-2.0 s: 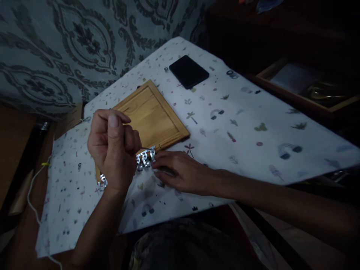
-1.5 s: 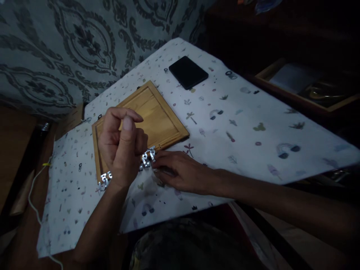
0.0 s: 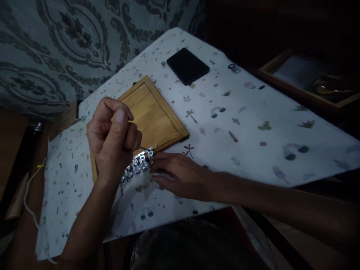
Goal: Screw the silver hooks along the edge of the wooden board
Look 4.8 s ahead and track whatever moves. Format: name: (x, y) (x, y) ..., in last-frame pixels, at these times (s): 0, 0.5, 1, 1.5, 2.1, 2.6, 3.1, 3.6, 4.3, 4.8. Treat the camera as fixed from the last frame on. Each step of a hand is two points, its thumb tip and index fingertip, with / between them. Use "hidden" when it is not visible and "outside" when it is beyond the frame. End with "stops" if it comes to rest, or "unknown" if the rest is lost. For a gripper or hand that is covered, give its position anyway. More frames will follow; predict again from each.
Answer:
yellow-handled screwdriver: (141, 148) (127, 152) hidden hidden hidden (103, 164) (72, 194) (22, 226) (96, 222) (173, 176)
left hand: (129, 105)/(127, 123) (92, 108)/(100, 130) (112, 117)/(116, 138) (126, 119)/(131, 135) (144, 127)/(148, 139) (46, 138)/(50, 155) (29, 181)/(46, 184) outside outside unknown
right hand: (155, 176)/(149, 180) (153, 176)/(151, 181) (154, 176)/(150, 180) (155, 176)/(150, 180) (155, 176)/(150, 180) (154, 174)/(152, 180) (153, 172)/(149, 176) (150, 171)/(151, 172) (108, 217)/(119, 214) (166, 168)/(176, 152)

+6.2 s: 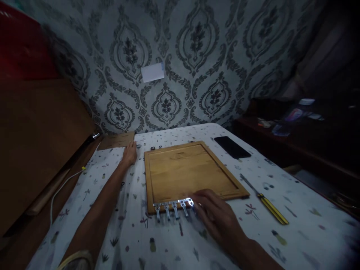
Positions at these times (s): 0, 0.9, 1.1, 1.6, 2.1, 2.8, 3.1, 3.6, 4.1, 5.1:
silver metal hook: (138, 146) (136, 149) (134, 151) (150, 159) (193, 212) (224, 230) (240, 219) (228, 209) (224, 208) (224, 207)
left hand: (140, 149)/(138, 144) (136, 151)/(134, 146) (136, 151)/(133, 146) (143, 160)/(144, 163) (184, 209)/(186, 214) (214, 223)/(217, 221) (216, 195)/(221, 198) (213, 191)/(222, 193) (209, 199)/(226, 203) (208, 202)/(225, 200)
right hand: (198, 202)/(189, 199) (187, 202)/(179, 199) (187, 201)/(179, 199) (187, 197)/(181, 191) (203, 222)/(199, 220) (232, 249)/(230, 254) (250, 234)/(252, 244) (235, 212)/(239, 218) (232, 209)/(236, 216) (234, 210)/(233, 213)

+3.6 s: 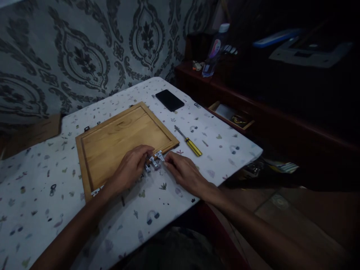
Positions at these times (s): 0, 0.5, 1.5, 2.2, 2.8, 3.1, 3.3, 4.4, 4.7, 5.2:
left hand: (146, 153)/(155, 151) (144, 162)/(159, 157) (144, 164)/(158, 155) (146, 165)/(158, 156) (161, 162)/(157, 155) (163, 159)/(158, 157) (162, 157)/(158, 155) stops

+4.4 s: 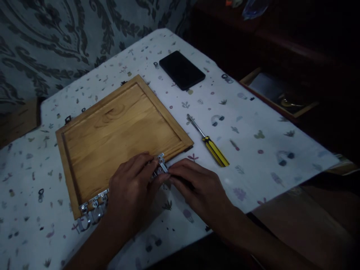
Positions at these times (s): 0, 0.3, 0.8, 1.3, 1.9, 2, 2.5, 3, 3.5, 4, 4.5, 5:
yellow-handled screwdriver: (209, 142) (209, 142) (209, 142) (209, 142) (248, 148) (260, 155) (193, 139) (180, 150) (170, 161) (153, 172) (148, 184) (146, 179)
left hand: (167, 172)/(159, 160) (167, 172)/(159, 161) (167, 171)/(159, 161) (169, 173)/(159, 163) (167, 172)/(160, 165) (166, 172)/(160, 166) (163, 171)/(159, 166) (164, 171)/(159, 166) (162, 171)/(158, 166) (93, 184)/(102, 171) (22, 199)/(34, 191) (46, 160)/(41, 154)
right hand: (171, 174)/(164, 178) (170, 174)/(164, 177) (170, 174)/(164, 177) (208, 169)/(200, 155) (256, 149)/(255, 146) (296, 142)/(285, 148) unknown

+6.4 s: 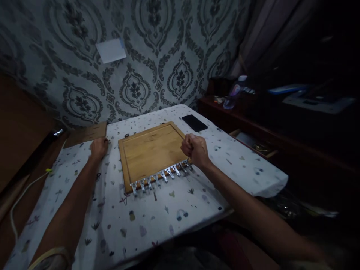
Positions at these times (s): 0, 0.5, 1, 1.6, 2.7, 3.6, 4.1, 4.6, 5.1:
yellow-handled screwdriver: (190, 156) (190, 155) (195, 151) (198, 145) stops
left hand: (110, 142)/(106, 139) (110, 142)/(106, 139) (134, 144)/(132, 144) (186, 161)/(187, 160) (186, 164)/(186, 164) (188, 163)/(186, 163) (186, 164)/(188, 164) (184, 159)/(187, 162) (180, 164)/(188, 168)
right hand: (187, 132)/(190, 146) (190, 131)/(190, 146) (197, 130)/(195, 147) (201, 128)/(199, 146) (203, 128)/(200, 146) (203, 127)/(202, 145) (203, 127)/(203, 145) (202, 127)/(203, 145) (199, 129)/(202, 146)

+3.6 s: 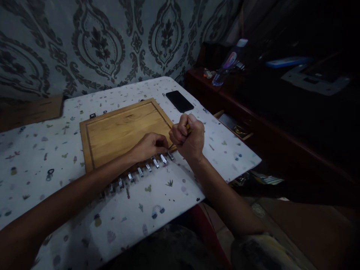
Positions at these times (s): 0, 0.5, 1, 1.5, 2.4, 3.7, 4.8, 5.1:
yellow-handled screwdriver: (184, 131) (184, 131) (184, 132) (184, 132) (184, 134) (178, 139) (182, 137) (184, 135)
left hand: (168, 151)/(166, 151) (166, 152)/(168, 153) (164, 147)/(168, 150) (159, 153)/(168, 156) (113, 141)/(123, 140) unknown
right hand: (192, 106)/(188, 132) (192, 106)/(188, 132) (192, 106)/(188, 132) (187, 109)/(187, 134) (186, 112)/(186, 134) (184, 111)/(183, 135) (190, 111)/(185, 135) (193, 110)/(185, 135)

